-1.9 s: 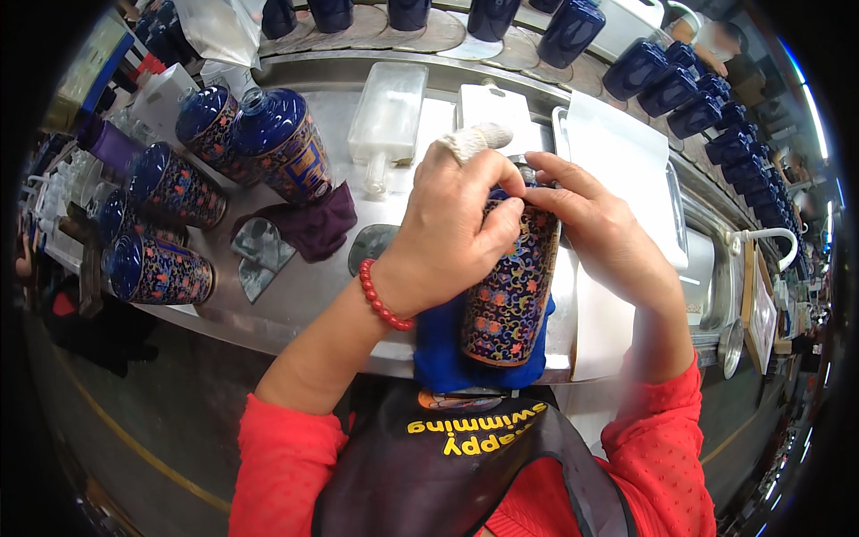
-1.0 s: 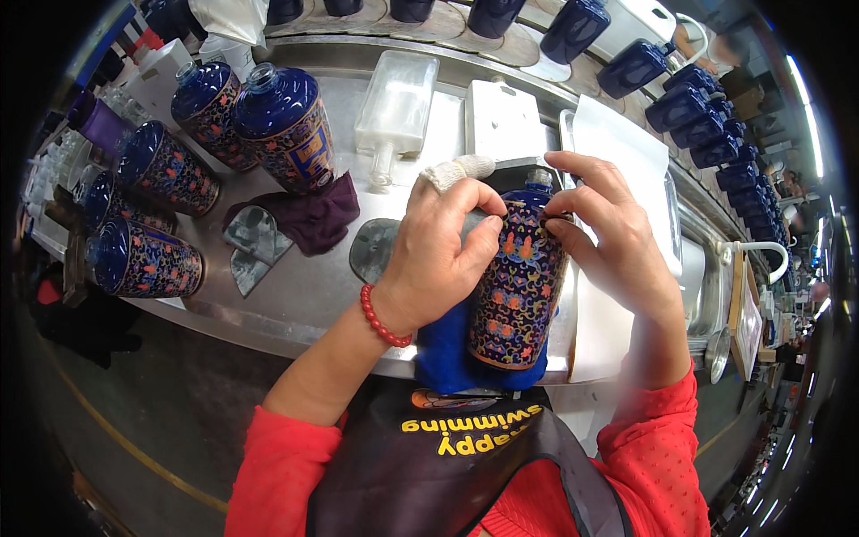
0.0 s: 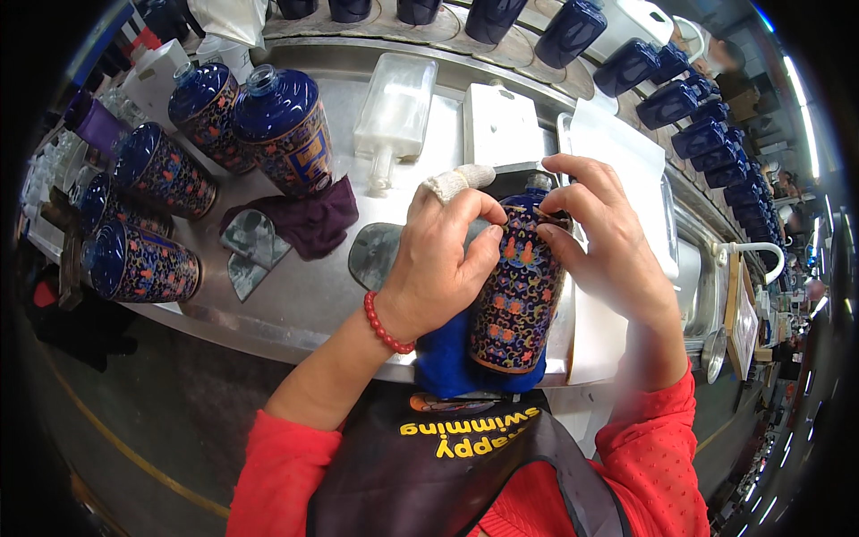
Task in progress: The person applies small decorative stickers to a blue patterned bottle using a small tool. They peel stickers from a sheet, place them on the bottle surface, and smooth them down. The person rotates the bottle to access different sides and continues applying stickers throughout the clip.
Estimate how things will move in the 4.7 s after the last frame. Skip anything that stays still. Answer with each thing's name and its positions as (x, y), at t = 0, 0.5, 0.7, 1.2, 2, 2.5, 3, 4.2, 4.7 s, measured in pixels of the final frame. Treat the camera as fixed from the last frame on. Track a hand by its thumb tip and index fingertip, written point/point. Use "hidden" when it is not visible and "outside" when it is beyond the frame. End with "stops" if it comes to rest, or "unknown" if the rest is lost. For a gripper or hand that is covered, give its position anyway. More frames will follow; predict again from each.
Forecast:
left hand: (493, 234)/(493, 217) (490, 234)/(492, 216) (493, 236)/(494, 218) (501, 270)/(531, 245) (483, 275)/(526, 245) (495, 284)/(527, 253) (491, 282)/(527, 246) (484, 267)/(508, 236) (493, 255)/(510, 224)
right hand: (553, 230)/(557, 215) (553, 232)/(556, 221) (556, 240)/(561, 227) (562, 267)/(566, 244) (560, 264)/(545, 241) (564, 264)/(549, 240) unknown

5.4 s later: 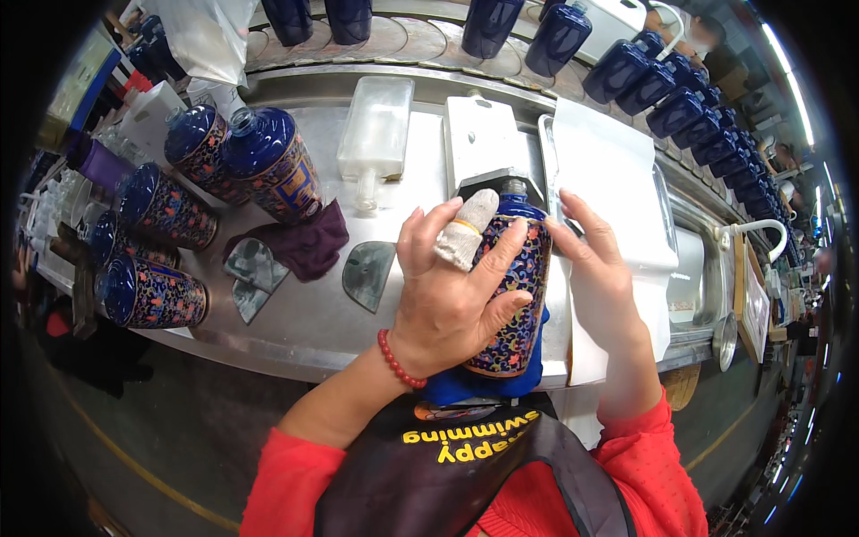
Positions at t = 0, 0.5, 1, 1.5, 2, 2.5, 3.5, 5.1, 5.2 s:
left hand: (526, 294)/(507, 226) (519, 286)/(496, 214) (512, 299)/(483, 220) (515, 298)/(486, 217) (516, 294)/(489, 215) (512, 318)/(485, 233) (520, 315)/(506, 235) (528, 304)/(509, 212) (527, 303)/(508, 212)
right hand: (563, 254)/(544, 221) (562, 256)/(534, 218) (557, 256)/(521, 220) (558, 256)/(521, 219) (552, 258)/(518, 214) (562, 265)/(532, 222) (561, 271)/(538, 228) (567, 270)/(549, 217) (566, 271)/(550, 217)

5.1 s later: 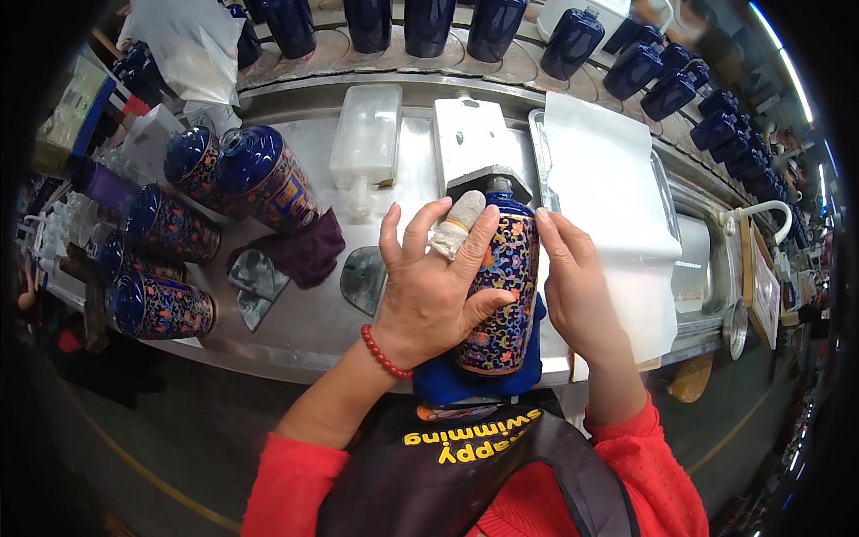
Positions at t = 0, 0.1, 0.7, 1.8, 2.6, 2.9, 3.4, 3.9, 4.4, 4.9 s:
left hand: (518, 300)/(494, 209) (517, 300)/(493, 210) (514, 292)/(493, 208) (483, 419)/(473, 355) (494, 359)/(479, 286) (499, 334)/(467, 239) (508, 292)/(477, 209) (512, 290)/(482, 205) (512, 286)/(485, 203) (490, 363)/(491, 287)
right hand: (561, 264)/(537, 212) (560, 265)/(538, 212) (549, 272)/(536, 215) (523, 347)/(526, 309) (513, 326)/(530, 274) (514, 291)/(532, 229) (518, 281)/(529, 217) (511, 276)/(526, 212) (513, 274)/(528, 211) (520, 333)/(534, 264)

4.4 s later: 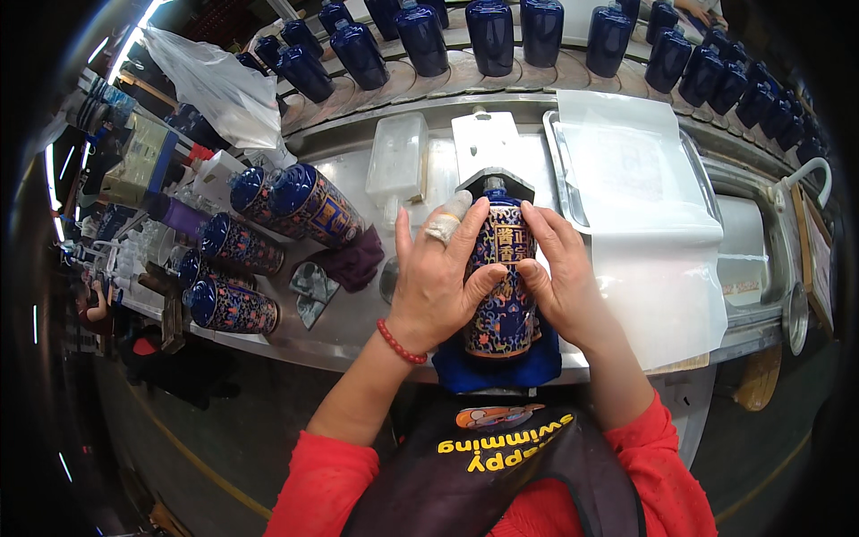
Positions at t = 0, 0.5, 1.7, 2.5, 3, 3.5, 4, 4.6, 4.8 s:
left hand: (510, 275)/(482, 204) (509, 355)/(490, 277) (504, 350)/(491, 288) (497, 351)/(490, 299) (492, 345)/(503, 308) (478, 344)/(501, 324) (484, 358)/(502, 331) (494, 371)/(490, 296) (502, 350)/(492, 261)
right hand: (515, 265)/(528, 206) (525, 321)/(536, 255) (520, 380)/(514, 341) (530, 359)/(535, 313) (528, 345)/(538, 296) (525, 347)/(526, 305) unknown

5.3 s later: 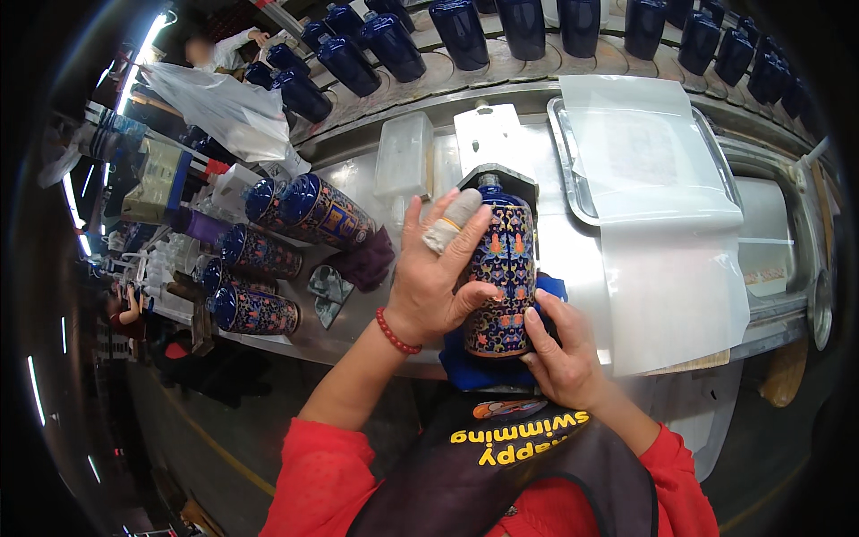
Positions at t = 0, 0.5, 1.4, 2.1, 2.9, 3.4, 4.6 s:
left hand: (505, 297)/(489, 213) (496, 290)/(473, 208) (511, 311)/(482, 207) (513, 330)/(500, 247) (518, 344)/(503, 264) (507, 319)/(489, 237) (475, 221)/(476, 206)
right hand: (527, 354)/(525, 313) (528, 355)/(526, 313) (530, 353)/(527, 307) (525, 353)/(524, 310) (524, 354)/(524, 309) (559, 314)/(570, 256) (506, 174)/(496, 168)

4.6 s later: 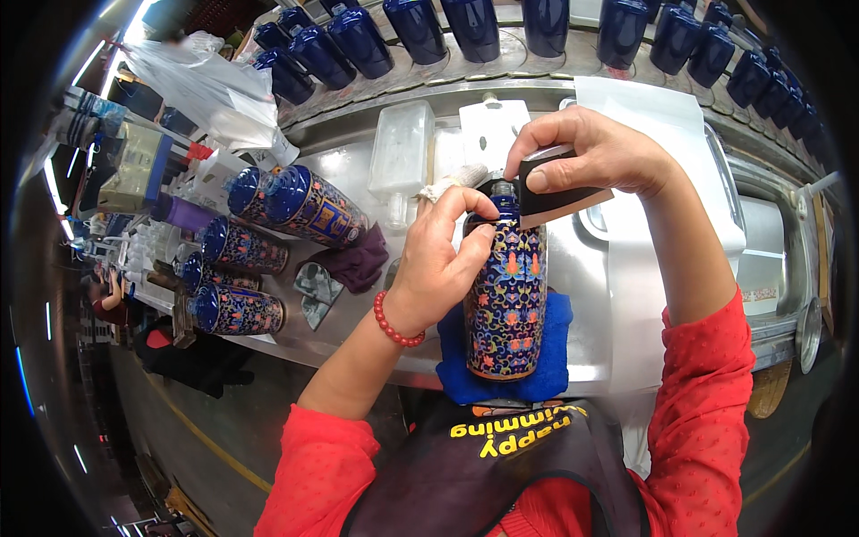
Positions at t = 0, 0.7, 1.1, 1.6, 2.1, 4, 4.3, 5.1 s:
black squeegee with pale edge: (558, 189) (553, 193) (560, 189) (568, 197) (597, 206) hidden hidden hidden
left hand: (485, 232)/(487, 216) (487, 237)/(491, 221) (489, 240)/(493, 223) (504, 248)/(508, 226) (506, 221)/(495, 206) (406, 440)/(409, 443) (396, 437)/(399, 440) (400, 400)/(399, 401)
right hand: (527, 187)/(513, 176) (522, 189)/(506, 178) (532, 176)/(516, 170) (549, 174)/(533, 167) (575, 273)/(550, 231) (579, 409)/(576, 407) (567, 388)/(565, 386) (680, 388)/(681, 385)

